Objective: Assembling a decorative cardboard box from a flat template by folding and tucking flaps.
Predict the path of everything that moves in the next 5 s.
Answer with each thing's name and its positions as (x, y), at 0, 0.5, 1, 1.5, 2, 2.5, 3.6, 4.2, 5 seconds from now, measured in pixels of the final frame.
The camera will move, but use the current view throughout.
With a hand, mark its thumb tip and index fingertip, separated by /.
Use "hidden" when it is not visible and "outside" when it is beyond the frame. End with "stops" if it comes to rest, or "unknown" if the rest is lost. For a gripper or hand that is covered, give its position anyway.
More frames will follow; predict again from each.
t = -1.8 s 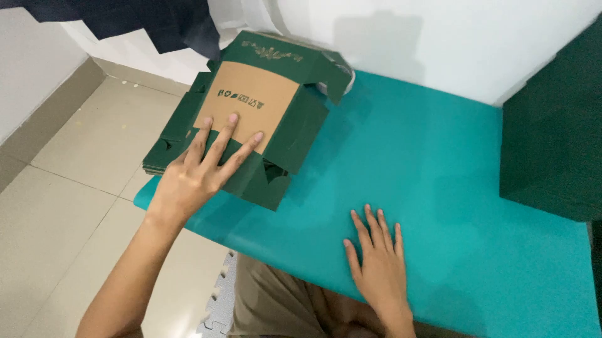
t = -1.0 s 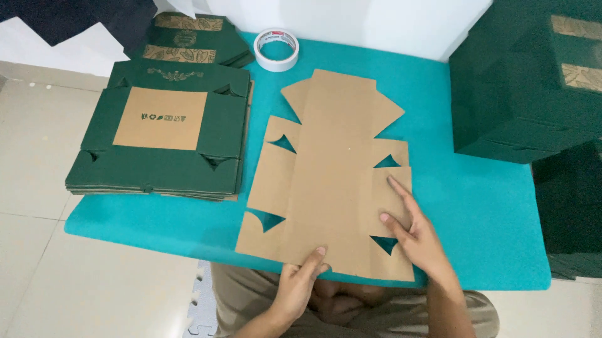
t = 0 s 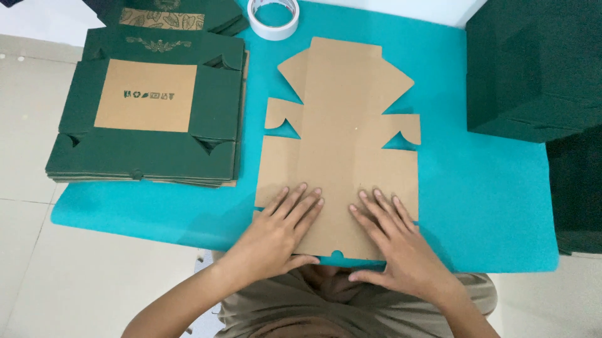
green and brown cardboard box template: (342, 148) (341, 159) (341, 145) (342, 145) (342, 144) (342, 142) (341, 167) (349, 153) (345, 153)
left hand: (319, 259)/(318, 199) (315, 255)/(322, 225) (307, 206)/(302, 197) (305, 200)/(304, 167) (309, 202)/(334, 187) (307, 238)/(330, 207) (303, 240)/(300, 210) (307, 129)/(313, 121) (330, 174)/(324, 132)
right hand: (344, 281)/(351, 205) (367, 261)/(352, 225) (374, 217)/(370, 204) (367, 212)/(372, 189) (367, 211)/(355, 192) (360, 241)/(343, 214) (385, 250)/(367, 216) (403, 148)/(389, 129) (361, 172)/(364, 137)

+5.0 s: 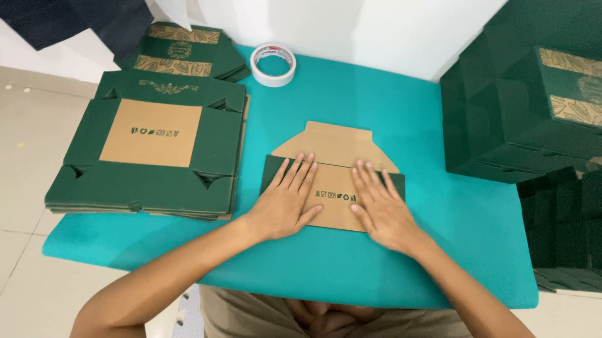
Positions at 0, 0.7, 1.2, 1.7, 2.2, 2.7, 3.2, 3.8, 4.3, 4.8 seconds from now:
green and brown cardboard box template: (335, 186) (337, 190) (329, 198) (330, 198) (331, 198) (329, 199) (329, 199) (330, 198) (334, 199) (325, 195)
left hand: (322, 206)/(315, 166) (307, 214)/(317, 178) (330, 204)/(328, 166) (339, 213)/(334, 166) (340, 215)/(335, 167) (340, 216)/(334, 168) (340, 215)/(334, 168) (334, 226)/(358, 212) (310, 211)/(323, 204) (242, 208)/(261, 189)
right hand: (351, 203)/(352, 170) (352, 210)/(362, 178) (319, 233)/(348, 209) (400, 203)/(406, 192) (386, 203)/(376, 173) (381, 212)/(370, 182) (384, 240)/(371, 207) (378, 241)/(381, 228) (394, 223)/(393, 209) (413, 221)/(416, 206)

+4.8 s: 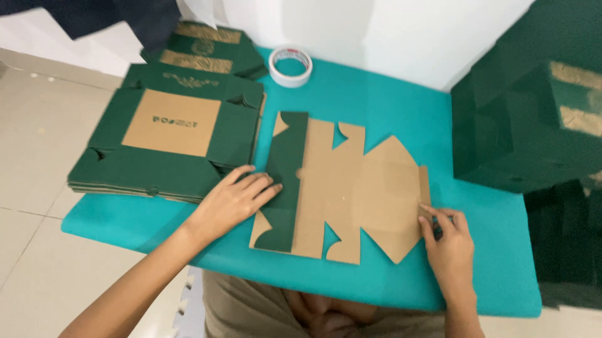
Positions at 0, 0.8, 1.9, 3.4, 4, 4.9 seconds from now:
green and brown cardboard box template: (339, 191) (344, 182) (344, 179) (344, 179) (346, 177) (358, 183)
left hand: (258, 196)/(278, 180) (361, 229)/(364, 213) (350, 227)/(370, 214) (329, 247)/(327, 223) (333, 250)/(334, 211) (254, 226)/(279, 201)
right hand: (424, 222)/(427, 208) (410, 239)/(409, 222) (400, 246)/(401, 222) (366, 219)/(375, 217) (353, 240)/(350, 215) (377, 248)/(376, 222)

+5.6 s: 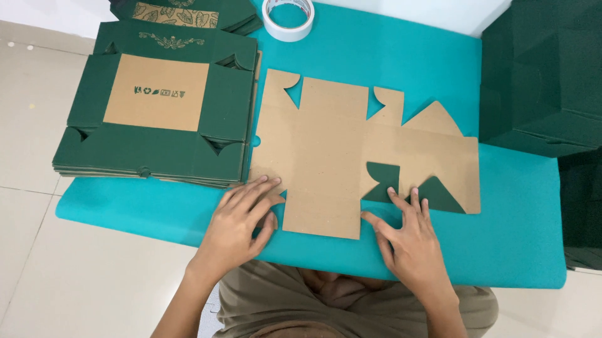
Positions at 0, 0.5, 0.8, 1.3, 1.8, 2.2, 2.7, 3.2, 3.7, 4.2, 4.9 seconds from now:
left hand: (272, 216)/(279, 199) (292, 214)/(301, 182) (311, 216)/(301, 188) (332, 228)/(331, 188) (312, 225)/(299, 185) (295, 241)/(277, 186) (259, 185)/(258, 166) (258, 182)/(262, 167) (301, 219)/(273, 183) (286, 214)/(257, 181) (286, 204)/(247, 175)
right hand: (377, 232)/(366, 213) (366, 224)/(358, 195) (365, 224)/(358, 195) (367, 227)/(359, 196) (367, 229)/(357, 197) (356, 233)/(361, 196) (357, 232)/(360, 195) (358, 232)/(360, 196) (358, 232)/(359, 197) (357, 233)/(360, 197) (355, 225)/(359, 189)

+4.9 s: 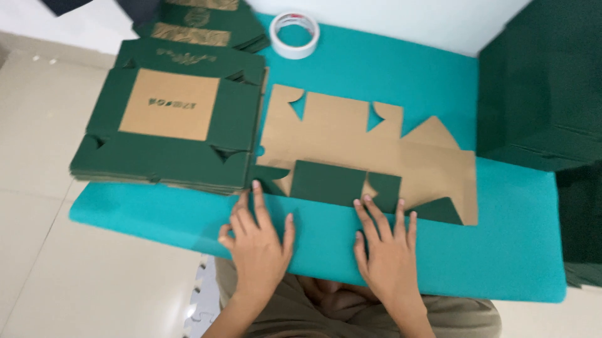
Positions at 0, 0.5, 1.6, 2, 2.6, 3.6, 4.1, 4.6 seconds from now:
green and brown cardboard box template: (369, 160) (379, 161) (377, 163) (378, 161) (361, 155) (329, 158) stops
left hand: (289, 215)/(253, 186) (289, 218)/(256, 180) (342, 178)/(337, 147) (398, 275)/(408, 242) (291, 244)/(300, 233) (357, 229)/(372, 184) (367, 244)/(376, 198) (361, 238)/(370, 202)
right hand: (357, 237)/(361, 201) (449, 222)/(467, 199) (404, 205)/(411, 196) (406, 78)/(421, 51) (438, 120)/(446, 115) (424, 254)/(422, 206) (437, 216)/(438, 205) (431, 195)/(458, 177)

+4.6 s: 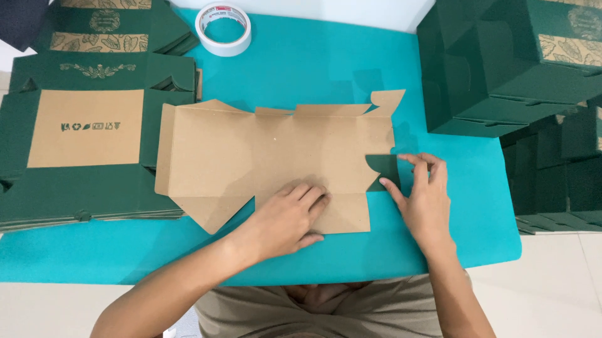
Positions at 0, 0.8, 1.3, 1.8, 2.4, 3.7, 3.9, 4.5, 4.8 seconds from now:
left hand: (322, 238)/(326, 199) (318, 237)/(323, 196) (308, 185)/(308, 168) (301, 177)/(304, 152) (317, 218)/(327, 187) (253, 204)/(246, 180) (255, 193)/(240, 163) (261, 218)/(257, 195) (251, 237)/(233, 194)
right hand: (384, 181)/(406, 160) (389, 221)/(372, 192) (382, 218)/(377, 191) (362, 216)/(355, 193) (354, 220)/(347, 191) (311, 226)/(299, 196) (300, 232)/(284, 203) (288, 233)/(278, 201) (282, 228)/(286, 198)

